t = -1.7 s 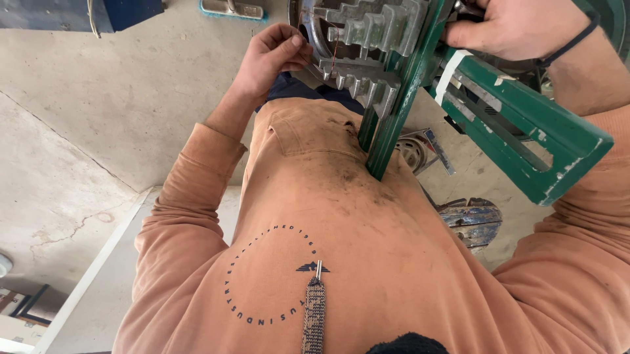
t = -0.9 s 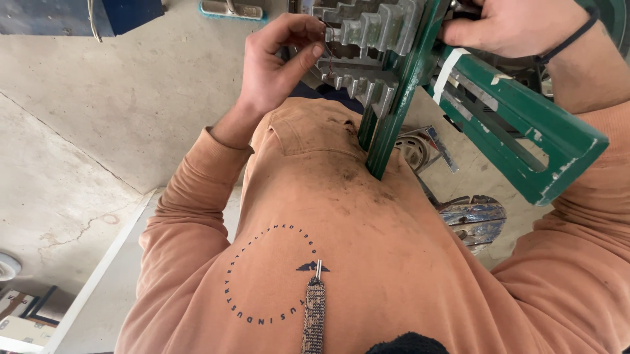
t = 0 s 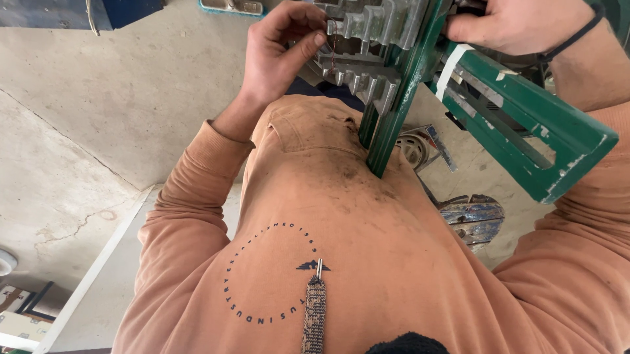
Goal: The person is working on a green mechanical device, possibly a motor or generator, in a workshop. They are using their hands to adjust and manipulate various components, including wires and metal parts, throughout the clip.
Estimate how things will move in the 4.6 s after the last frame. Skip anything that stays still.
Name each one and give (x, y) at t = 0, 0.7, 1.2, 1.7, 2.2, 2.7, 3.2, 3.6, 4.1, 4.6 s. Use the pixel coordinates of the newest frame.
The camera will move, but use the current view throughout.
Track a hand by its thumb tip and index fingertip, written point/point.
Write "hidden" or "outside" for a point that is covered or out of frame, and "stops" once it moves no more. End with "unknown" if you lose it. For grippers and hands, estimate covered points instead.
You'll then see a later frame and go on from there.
left hand: (323, 37)/(321, 16) (305, 44)/(312, 27) (306, 39)/(313, 27) (317, 37)/(320, 18) (324, 36)/(322, 19) (324, 35)/(323, 17) (325, 36)/(323, 19) (325, 35)/(323, 19) (325, 35)/(323, 19) (320, 34)/(321, 16)
right hand: (449, 34)/(440, 11) (448, 35)/(444, 11) (449, 35)/(446, 13) (452, 33)/(439, 4) (449, 34)/(448, 12) (449, 34)/(444, 21) (457, 32)/(450, 23) (451, 33)/(452, 12) (448, 32)/(446, 20) (558, 1)/(546, 33)

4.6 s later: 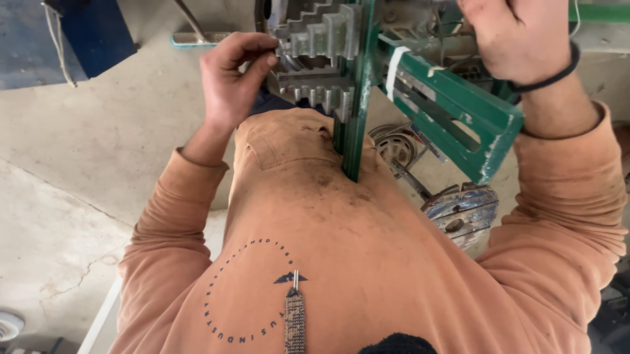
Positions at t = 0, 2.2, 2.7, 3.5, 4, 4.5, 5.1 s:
stepped metal coil former: (323, 35) (329, 33) (324, 49) stops
steel wrench: hidden hidden (542, 215) (447, 148) (385, 103) stops
left hand: (273, 56)/(270, 40) (280, 54)/(274, 33) (279, 100)/(277, 78) (288, 97)/(286, 81) stops

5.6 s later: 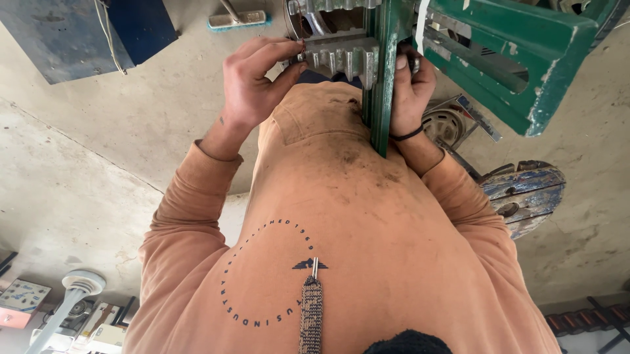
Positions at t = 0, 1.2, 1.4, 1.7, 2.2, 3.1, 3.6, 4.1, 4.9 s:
green slotted winding frame: (404, 25) (404, 25) (404, 25) (404, 25) (402, 23) (394, 20) (390, 20) (399, 16) (400, 15)
steel wrench: (414, 64) (394, 94) (394, 81) (395, 61) (384, 61) (395, 73) (600, 189) outside outside
left hand: (302, 65)/(299, 47) (292, 66)/(288, 45) (289, 75)/(285, 74) (325, 107)/(322, 106) (365, 113)/(361, 98) (376, 126)/(358, 98) (374, 128)/(347, 104) (377, 129)/(356, 99) (380, 132)/(354, 107)
right hand: (403, 60)/(398, 53) (400, 96)/(386, 90) (392, 89)/(382, 83) (398, 72)/(391, 55) (385, 74)/(388, 45) (386, 91)/(387, 68) (575, 176)/(588, 155) outside outside

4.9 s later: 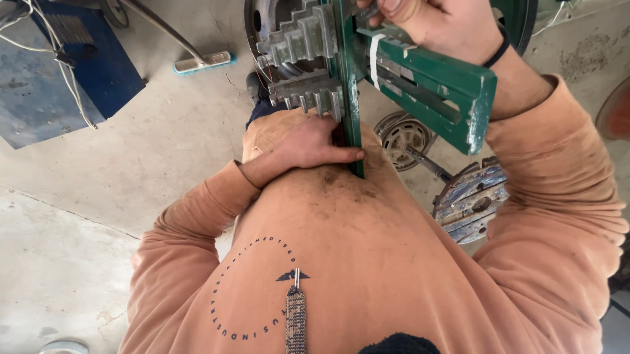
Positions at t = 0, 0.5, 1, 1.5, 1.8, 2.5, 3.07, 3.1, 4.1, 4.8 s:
green slotted winding frame: (358, 59) (357, 62) (335, 85) (313, 95) (335, 82) (359, 52) (361, 58) (361, 58) (363, 99) (359, 81)
stepped metal coil former: (308, 94) (308, 86) (287, 95) (264, 95) (286, 94) (310, 86) (314, 85) (315, 85) (300, 102) (304, 68)
stepped metal coil former: (300, 36) (303, 37) (277, 43) (255, 45) (267, 48) (300, 37) (299, 46) (300, 47) (307, 85) (318, 114)
steel wrench: (372, 12) (388, 87) (381, 131) hidden hidden hidden hidden hidden hidden (392, 134)
left hand: (357, 158)/(330, 137) (357, 151)/(343, 129) (310, 119)/(312, 113) (295, 108)/(297, 107) (294, 119)/(298, 110) (234, 69)/(240, 73) (195, 130)/(209, 125) (190, 139)/(206, 131) (202, 84)/(202, 74) (251, 143)/(254, 132)
right hand: outside (446, 118)/(443, 105) (390, 147)/(381, 133) (350, 94)/(337, 100) (345, 98)/(334, 89) (345, 111)/(338, 110) (345, 126)/(338, 120) (346, 127)/(339, 122) (396, 167)/(393, 176) (396, 151)/(390, 115)

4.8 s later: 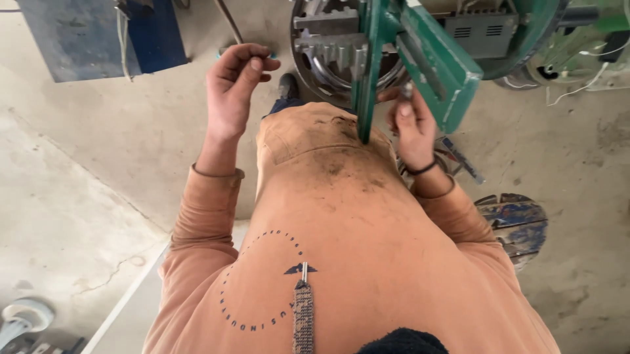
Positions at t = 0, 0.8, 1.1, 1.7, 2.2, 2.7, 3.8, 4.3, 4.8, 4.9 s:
green slotted winding frame: (382, 34) (380, 34) (377, 37) (369, 39) (368, 64) (368, 58) (375, 62) (368, 82) (368, 92) (372, 92)
stepped metal coil former: (333, 44) (328, 40) (327, 41) (322, 45) (325, 55) (325, 53) (332, 52) hidden hidden hidden
steel wrench: (407, 91) (379, 52) (375, 56) (365, 57) (400, 76) (407, 68) hidden hidden hidden hidden
left hand: (259, 60)/(266, 52) (306, 57)/(303, 36) (310, 53)/(305, 33) (314, 53)/(302, 34) (319, 58)/(309, 39) (321, 63)/(311, 44) (324, 54)/(318, 40) (322, 51)/(319, 47) (320, 46)/(320, 45) (324, 46)/(320, 45)
right hand: (406, 107)/(408, 74) (378, 64)/(373, 53) (375, 72)/(372, 53) (365, 66)/(368, 44) (357, 88)/(361, 74) (367, 64)/(365, 62) (378, 68)/(382, 53) (377, 60)/(365, 77) (388, 56)/(375, 72) (389, 58)/(378, 72)

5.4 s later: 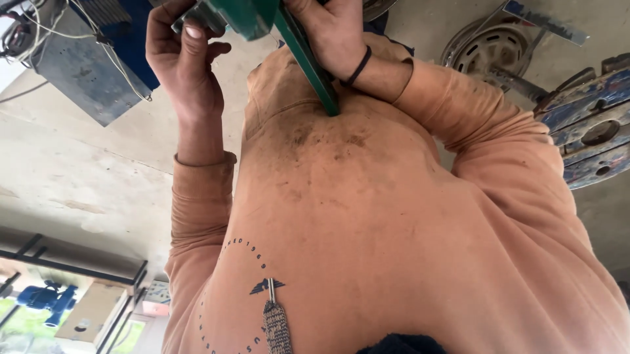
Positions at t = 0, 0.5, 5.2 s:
green slotted winding frame: (281, 25) (287, 29) outside
stepped metal coil former: (202, 18) (205, 23) (219, 4)
left hand: (192, 29)/(187, 5) (198, 31)/(192, 7) outside
right hand: outside/(283, 3) outside/(287, 10) outside

